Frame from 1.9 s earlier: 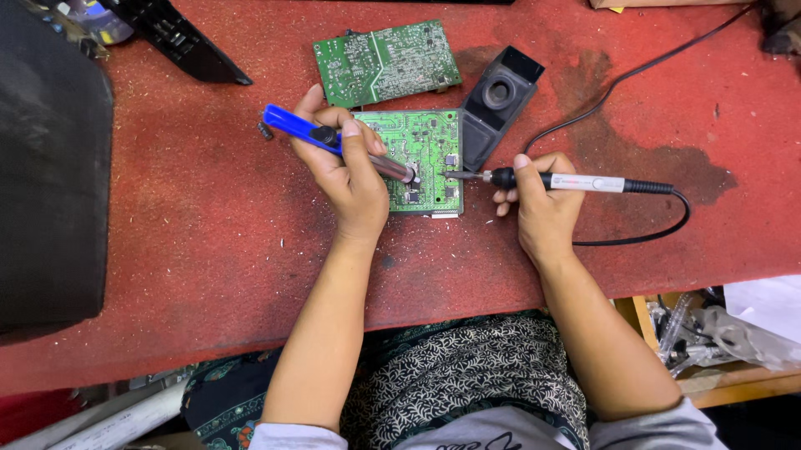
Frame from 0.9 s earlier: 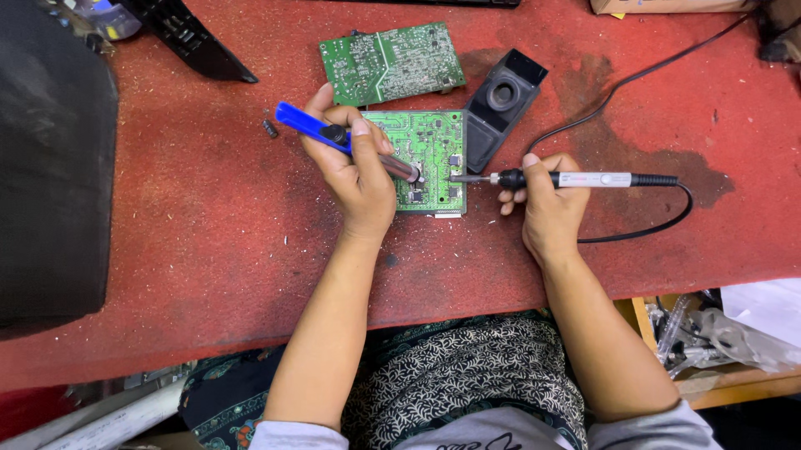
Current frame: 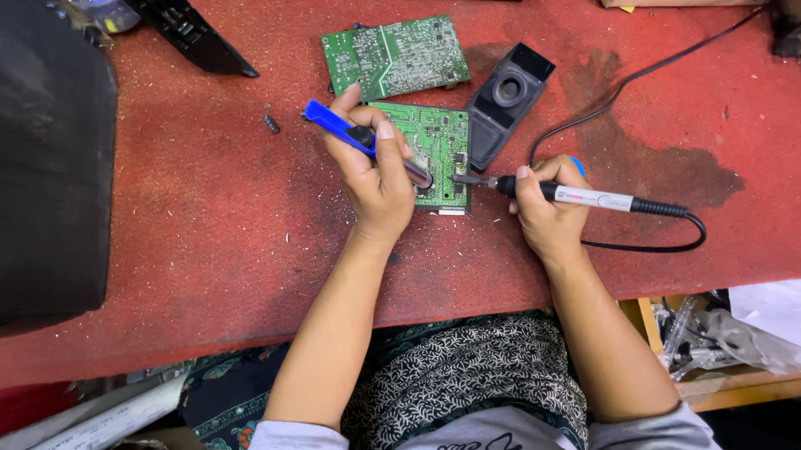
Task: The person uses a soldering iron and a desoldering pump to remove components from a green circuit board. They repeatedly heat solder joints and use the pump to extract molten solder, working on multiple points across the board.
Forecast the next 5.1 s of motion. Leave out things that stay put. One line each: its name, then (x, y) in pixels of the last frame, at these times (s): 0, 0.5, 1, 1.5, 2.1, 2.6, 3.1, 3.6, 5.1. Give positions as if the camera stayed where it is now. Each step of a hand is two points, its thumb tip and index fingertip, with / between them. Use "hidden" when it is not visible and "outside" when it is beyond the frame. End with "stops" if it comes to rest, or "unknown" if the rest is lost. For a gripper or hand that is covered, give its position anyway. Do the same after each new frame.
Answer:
blue and silver desoldering pump: (370, 144) (371, 144) (371, 146) (370, 146) (381, 144) (437, 136) (326, 149) (320, 144) (377, 137)
white and black soldering iron: (567, 194) (559, 211) (563, 202) (556, 211) (555, 207) (591, 194) (578, 180) (576, 179) (570, 182)
left hand: (383, 125)/(355, 92) (385, 125)/(357, 92) (382, 129)/(354, 96) (381, 128)/(348, 96) (396, 129)/(364, 95) (452, 124)/(430, 71) (246, 90)/(322, 143) (290, 109)/(257, 63) (394, 126)/(354, 80)
right hand: (524, 166)/(530, 186) (513, 179)/(523, 196) (519, 171)/(527, 191) (509, 181)/(521, 196) (509, 176)/(519, 192) (554, 158)/(557, 176) (537, 155)/(549, 179) (535, 154)/(544, 178) (531, 158)/(533, 172)

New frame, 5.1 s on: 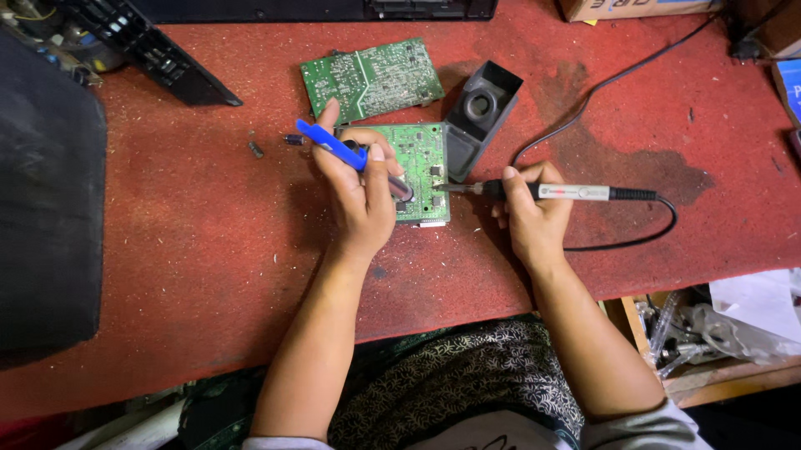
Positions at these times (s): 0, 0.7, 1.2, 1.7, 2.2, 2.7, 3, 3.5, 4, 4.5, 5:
blue and silver desoldering pump: (357, 160) (358, 161) (358, 162) (357, 160) (354, 159) (356, 159) (356, 159) (351, 160) (355, 159) (367, 158) (450, 146)
white and black soldering iron: (547, 191) (545, 192) (542, 203) (542, 191) (544, 198) (544, 198) (545, 198) (544, 198) (542, 205) (550, 199) (591, 184)
left hand: (371, 149)/(331, 109) (374, 150)/(331, 108) (375, 149)/(332, 110) (373, 149)/(330, 108) (370, 147)/(325, 107) (372, 148)/(325, 109) (371, 146)/(325, 108) (362, 147)/(312, 108) (365, 143)/(312, 109) (376, 144)/(328, 109) (467, 146)/(446, 100)
right hand: (508, 170)/(512, 183) (507, 172)/(510, 187) (499, 180)/(507, 193) (495, 174)/(506, 188) (495, 181)/(505, 193) (494, 183)/(504, 192) (494, 183)/(505, 191) (494, 186)/(504, 194) (488, 191)/(498, 197) (499, 185)/(508, 193) (552, 156)/(556, 173)

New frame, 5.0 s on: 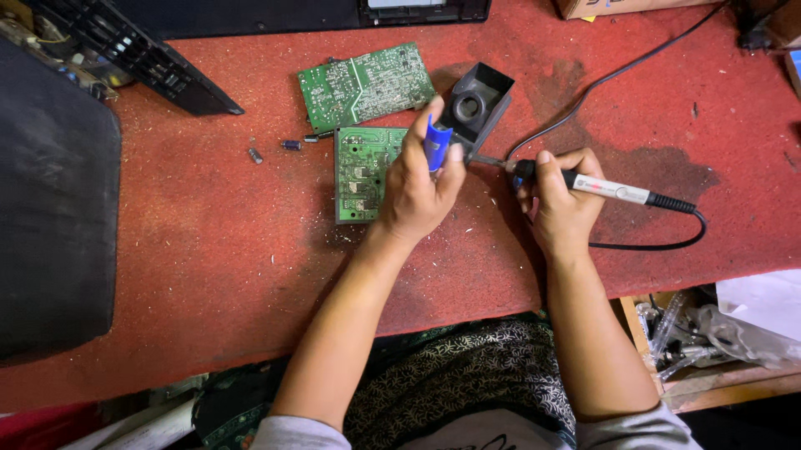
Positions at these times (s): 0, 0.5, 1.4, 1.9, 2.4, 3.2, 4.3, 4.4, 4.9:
blue and silver desoldering pump: (434, 148) (380, 147) (302, 157) (318, 187) (317, 159) (355, 159) stops
white and black soldering iron: (582, 183) (575, 182) (551, 180) (548, 180) (539, 181) (536, 182) (534, 199) stops
left hand: (451, 147)/(428, 103) (394, 131)/(387, 110) (279, 155)/(299, 121) (281, 162)/(313, 131) (275, 147)/(286, 104) (364, 155)/(348, 125) stops
right hand: (543, 155)/(548, 172) (536, 154)/(540, 170) (507, 164)/(513, 175) (505, 163)/(512, 175) (496, 169)/(503, 179) (493, 169)/(501, 181) (482, 185)/(495, 194) stops

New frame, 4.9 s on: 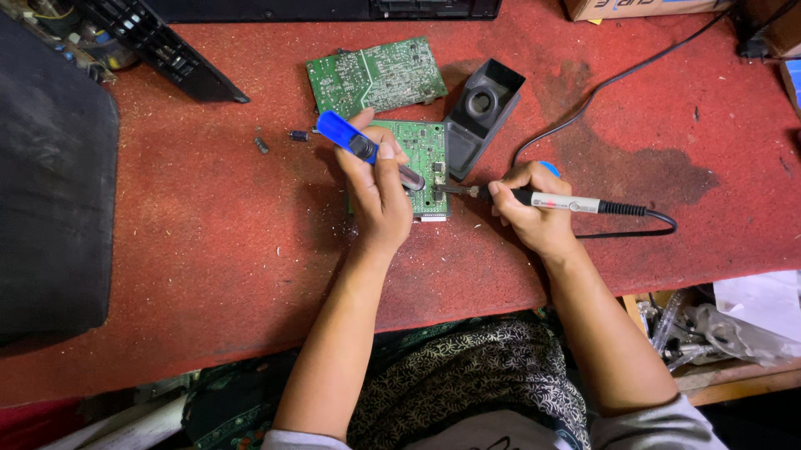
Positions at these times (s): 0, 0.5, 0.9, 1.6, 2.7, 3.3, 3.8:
blue and silver desoldering pump: (372, 153) (372, 153) (368, 154) (372, 153) (332, 187) (333, 165) (366, 154)
white and black soldering iron: (541, 200) (543, 191) (543, 186) (543, 184) (563, 176) (553, 175) (544, 177)
left hand: (383, 148)/(369, 117) (383, 149)/(371, 117) (373, 150)/(357, 118) (379, 148)/(364, 116) (279, 177)/(361, 205) (299, 137)/(278, 85) (345, 145)/(344, 106)
right hand: (489, 182)/(501, 194) (493, 177)/(504, 191) (497, 169)/(506, 187) (501, 165)/(509, 182) (527, 152)/(531, 172) (512, 155)/(517, 174) (501, 161)/(509, 176)

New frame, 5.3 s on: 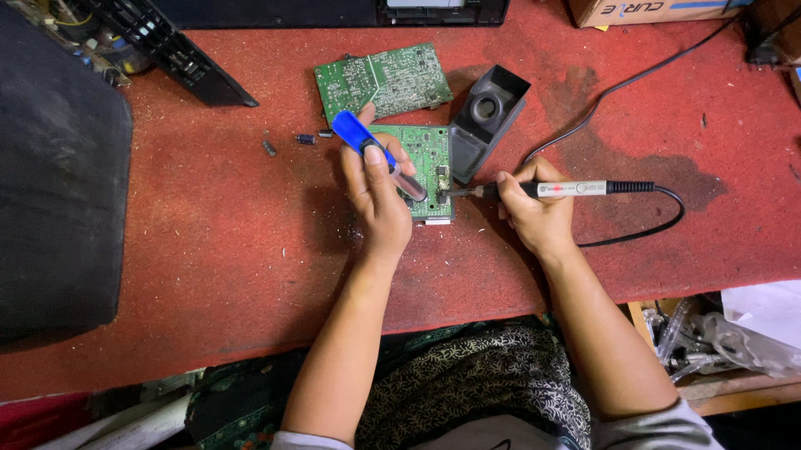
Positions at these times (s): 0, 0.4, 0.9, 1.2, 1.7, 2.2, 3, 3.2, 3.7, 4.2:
blue and silver desoldering pump: (380, 157) (380, 157) (381, 158) (374, 157) (380, 157) (422, 142) (329, 171) (338, 161) (328, 155) (339, 163)
white and black soldering iron: (546, 189) (546, 191) (544, 197) (544, 197) (544, 197) (576, 187) (553, 183) (549, 183) (580, 154) (537, 143)
left hand: (370, 153)/(368, 113) (371, 152)/(370, 114) (371, 153)/(370, 115) (356, 155)/(349, 114) (361, 153)/(354, 113) (442, 152)/(430, 118) (297, 143)/(305, 112) (320, 132)/(287, 91) (293, 147)/(298, 108) (301, 153)/(302, 123)
right hand: (497, 175)/(508, 188) (497, 177)/(507, 192) (496, 180)/(507, 194) (497, 180)/(508, 195) (498, 180)/(508, 195) (539, 159)/(544, 178) (512, 167)/(518, 182) (507, 168)/(515, 182) (552, 121)/(547, 148) (498, 128)/(503, 149)

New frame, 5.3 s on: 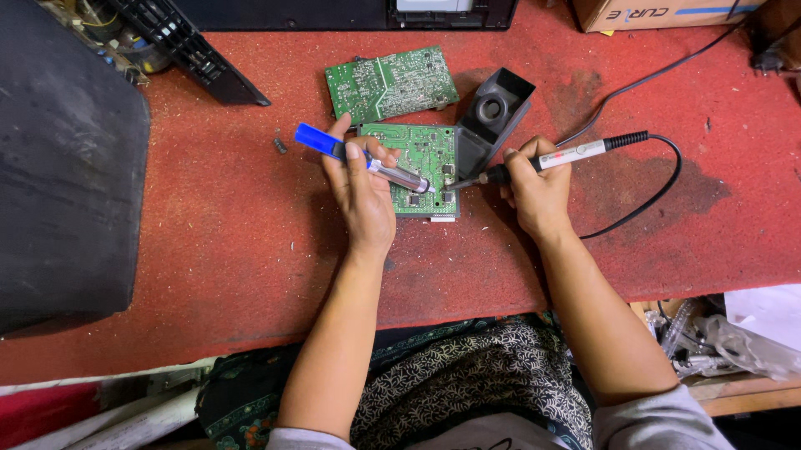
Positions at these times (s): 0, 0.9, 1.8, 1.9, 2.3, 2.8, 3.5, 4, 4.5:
blue and silver desoldering pump: (365, 160) (366, 158) (366, 158) (367, 158) (367, 157) (369, 157) (369, 158) (372, 159) (388, 158)
left hand: (351, 149)/(343, 120) (354, 146)/(345, 117) (356, 147)/(349, 117) (357, 147)/(350, 117) (357, 147)/(351, 117) (359, 148)/(352, 117) (360, 150)/(353, 118) (361, 151)/(356, 119) (401, 152)/(380, 115)
right hand: (507, 153)/(511, 168) (508, 151)/(512, 166) (510, 152)/(513, 167) (510, 152)/(513, 167) (508, 153)/(512, 167) (510, 153)/(514, 168) (509, 153)/(513, 168) (507, 153)/(512, 167) (522, 145)/(527, 161)

